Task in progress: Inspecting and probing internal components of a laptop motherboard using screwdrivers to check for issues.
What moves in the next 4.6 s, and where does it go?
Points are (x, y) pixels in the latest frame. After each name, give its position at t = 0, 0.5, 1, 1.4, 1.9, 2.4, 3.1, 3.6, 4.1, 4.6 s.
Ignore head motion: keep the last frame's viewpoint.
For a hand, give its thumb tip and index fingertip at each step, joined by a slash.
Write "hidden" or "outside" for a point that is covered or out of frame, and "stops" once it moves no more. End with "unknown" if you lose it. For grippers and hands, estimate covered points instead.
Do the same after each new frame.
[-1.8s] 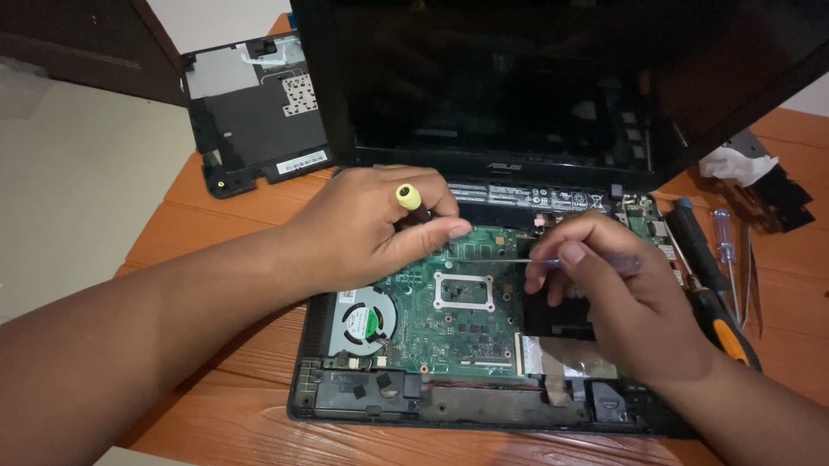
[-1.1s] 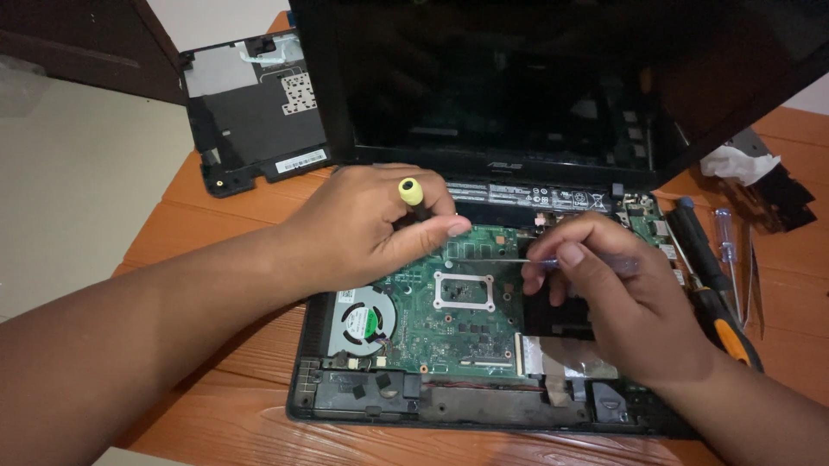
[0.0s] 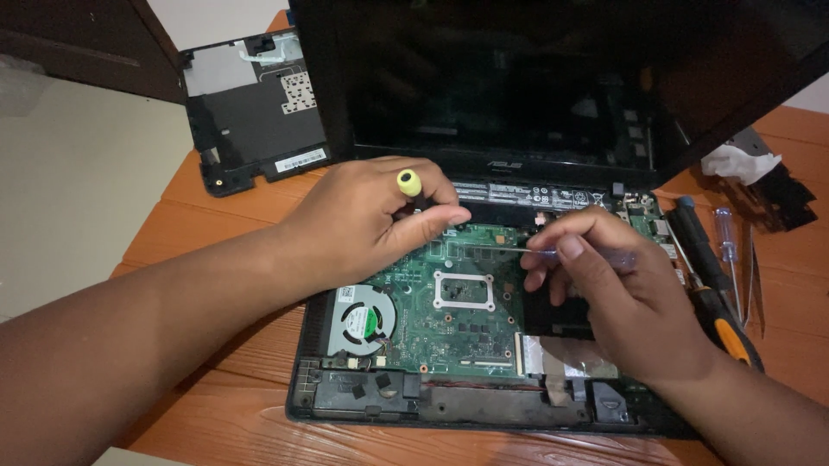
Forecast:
black precision screwdriver with yellow cap: (418, 199) (418, 202) (422, 210) (423, 224) (425, 226) (418, 197) (422, 201) (420, 218) (426, 235) (424, 224)
screwdriver with clear purple handle: (547, 254) (547, 253) (548, 255) (553, 261) (572, 247) (568, 252) (585, 245) (588, 250) (578, 247) (566, 251)
left hand: (460, 216)/(452, 215) (462, 216)/(456, 213) (464, 230)/(463, 223) (462, 247)/(473, 237) (464, 252)/(474, 239) (461, 214)/(462, 205) (462, 223)/(466, 213) (467, 243)/(476, 224) (468, 265)/(486, 237) (467, 254)/(482, 221)
right hand: (564, 240)/(530, 248) (562, 239)/(529, 247) (560, 242)/(530, 251) (567, 243)/(532, 261) (589, 227)/(552, 249) (583, 232)/(545, 254) (602, 227)/(566, 247) (606, 224)/(571, 253) (599, 226)/(557, 248) (586, 230)/(546, 252)

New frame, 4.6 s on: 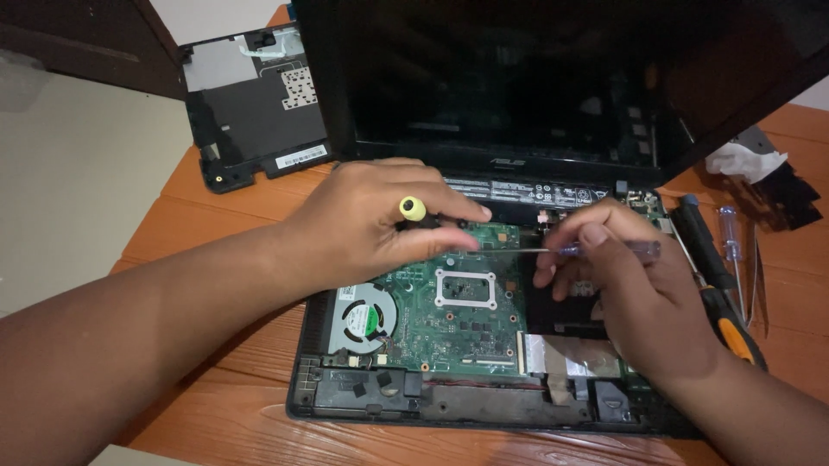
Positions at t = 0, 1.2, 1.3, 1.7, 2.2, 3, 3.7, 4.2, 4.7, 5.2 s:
black precision screwdriver with yellow cap: (426, 221) (425, 205) (422, 200) (422, 193) (426, 199) (425, 214) (426, 214) (423, 226) stops
screwdriver with clear purple handle: (569, 250) (548, 249) (549, 252) (556, 257) (550, 248) (573, 256) (573, 270) stops
left hand: (469, 252)/(485, 219) (469, 233)/(478, 203) (468, 229)/(477, 199) (466, 216)/(474, 189) (467, 229)/(476, 198) (468, 247)/(480, 211) (469, 247)/(479, 213) (470, 262)/(484, 228) stops
right hand: (589, 228)/(548, 250) (564, 237)/(528, 243) (566, 238)/(530, 246) (571, 238)/(532, 254) (568, 236)/(531, 244) (590, 235)/(549, 258) (589, 238)/(551, 276) stops

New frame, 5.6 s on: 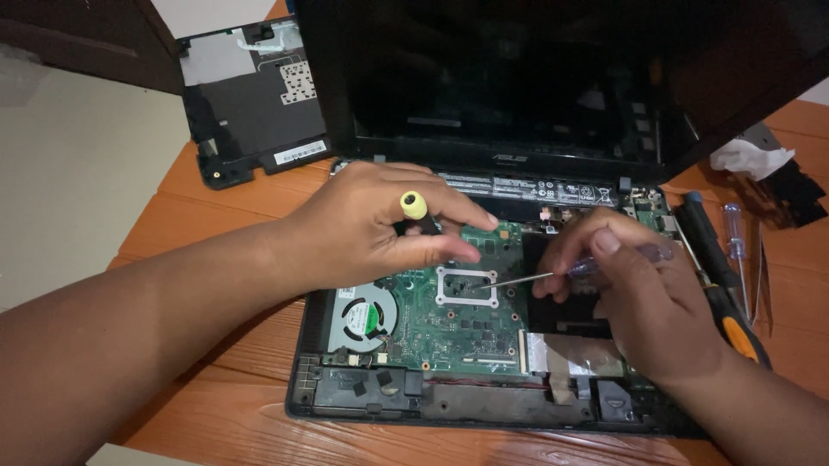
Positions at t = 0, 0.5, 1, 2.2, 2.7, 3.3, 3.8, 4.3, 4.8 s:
black precision screwdriver with yellow cap: (427, 224) (429, 226) (429, 230) (433, 243) (432, 241) (430, 227) (419, 195) (446, 220) (448, 238)
screwdriver with clear purple handle: (579, 269) (580, 270) (581, 269) (579, 266) (577, 265) (583, 243) (584, 228) (619, 229) (597, 235)
left hand: (470, 263)/(490, 224) (470, 266)/(489, 228) (470, 268)/(488, 241) (473, 290)/(495, 258) (472, 287)/(493, 256) (469, 258)/(487, 245) (456, 199)/(490, 208) (474, 235)/(480, 230) (478, 267)/(483, 250)
right hand: (597, 235)/(557, 276) (595, 234)/(559, 276) (597, 232)/(561, 277) (595, 233)/(556, 272) (592, 232)/(554, 270) (597, 219)/(568, 248) (565, 229)/(559, 229) (627, 201)/(583, 248) (597, 219)/(562, 247)

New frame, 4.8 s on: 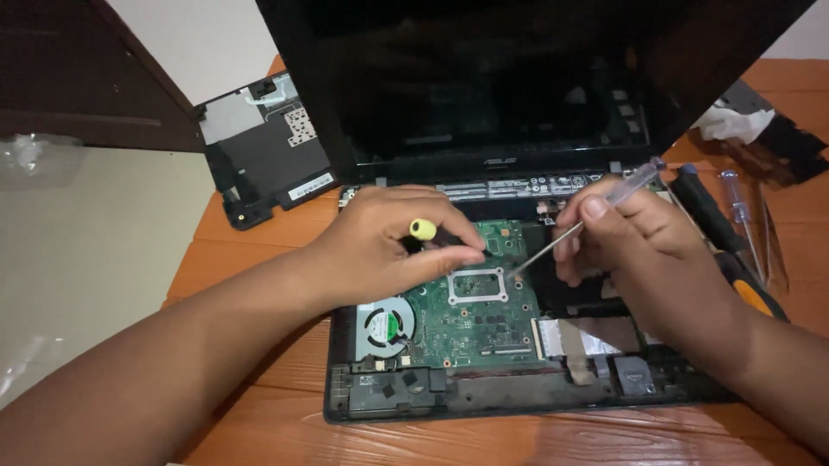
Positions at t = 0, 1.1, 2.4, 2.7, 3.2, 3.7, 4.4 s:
black precision screwdriver with yellow cap: (448, 239) (447, 236) (447, 240) (489, 295) (499, 309) (500, 329) (500, 313)
screwdriver with clear purple handle: (589, 217) (579, 231) (596, 212) (555, 271) (552, 296) (553, 306) (557, 292)
left hand: (479, 262)/(482, 246) (477, 256)/(477, 252) (475, 256)/(482, 248) (519, 315)/(527, 287) (517, 312)/(534, 262) (499, 272)/(509, 251) (495, 259)/(500, 250)
right hand: (586, 203)/(560, 234) (568, 221)/(545, 252) (579, 218)/(547, 215) (545, 294)/(520, 267) (527, 310)/(517, 287) (531, 318)/(510, 300) (539, 309)/(518, 288)

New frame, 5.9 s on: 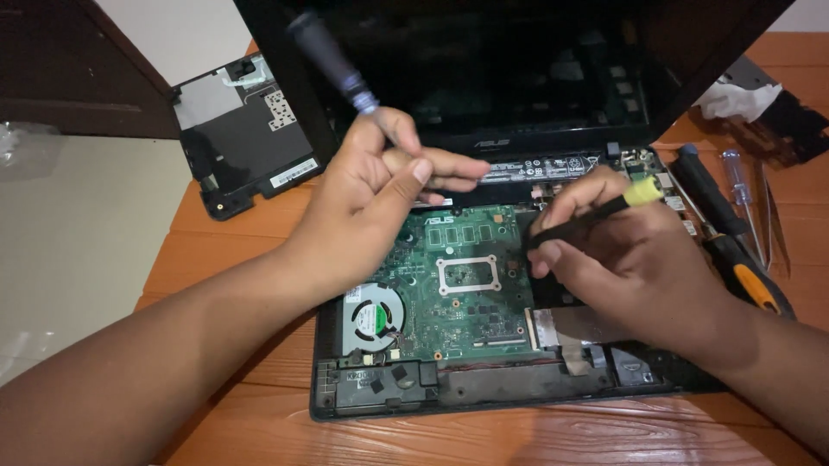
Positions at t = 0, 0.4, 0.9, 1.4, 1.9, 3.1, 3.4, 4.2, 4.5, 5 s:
black precision screwdriver with yellow cap: (576, 224) (573, 229) (566, 229) (570, 228) (576, 229) (593, 207) (568, 215) (580, 212) (582, 211) (574, 211)
screwdriver with clear purple handle: (372, 113) (339, 110) (342, 123) (392, 133) (421, 145) (414, 158) (412, 207) (429, 155) (437, 147) (438, 171)
left hand: (425, 158)/(412, 158) (392, 173)/(374, 160) (349, 128)/(369, 196) (383, 138)/(418, 189) (420, 162)/(463, 161) (421, 176)/(434, 190) (417, 209)/(430, 226) (436, 154)/(477, 163) (450, 162)/(482, 156) (471, 195)/(460, 167)
right hand: (542, 244)/(541, 262) (541, 241)/(544, 234) (542, 241)/(542, 236) (547, 234)/(542, 268) (549, 243)/(548, 266) (567, 223)/(564, 223) (553, 228)/(553, 248) (570, 211)/(552, 224) (569, 213)/(557, 226) (572, 204)/(558, 219)

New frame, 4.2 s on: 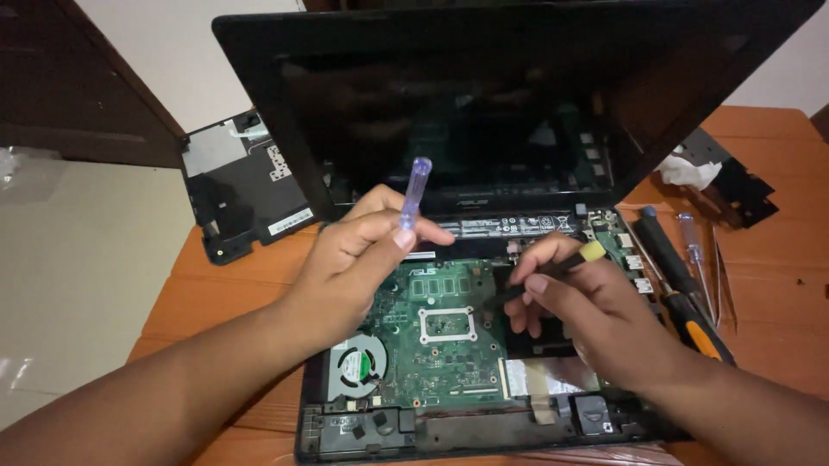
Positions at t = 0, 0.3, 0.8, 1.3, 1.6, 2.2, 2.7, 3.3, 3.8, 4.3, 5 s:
black precision screwdriver with yellow cap: (540, 278) (542, 277) (537, 275) (533, 279) (532, 279) (528, 295) (529, 293) (526, 292) (527, 292) (525, 300) (504, 318)
screwdriver with clear purple handle: (404, 229) (411, 222) (413, 240) (422, 251) (423, 253) (423, 258) (426, 266) (427, 265) (426, 265) (424, 270) (418, 285)
left hand: (410, 229)/(446, 236) (422, 238)/(452, 229) (442, 262)/(433, 236) (449, 273)/(436, 256) (450, 277)/(437, 256) (446, 272)/(441, 260) (449, 282)/(443, 268) (449, 283)/(443, 268) (449, 284)/(441, 268) (449, 290)/(439, 274) (444, 310)/(435, 294)
right hand: (531, 277)/(516, 287) (531, 277)/(521, 288) (535, 268)/(523, 281) (529, 272)/(518, 284) (528, 272)/(517, 286) (524, 285)/(514, 303) (525, 280)/(517, 297) (526, 278)/(515, 294) (524, 279)/(513, 293) (524, 287)/(511, 299) (507, 319)/(492, 317)

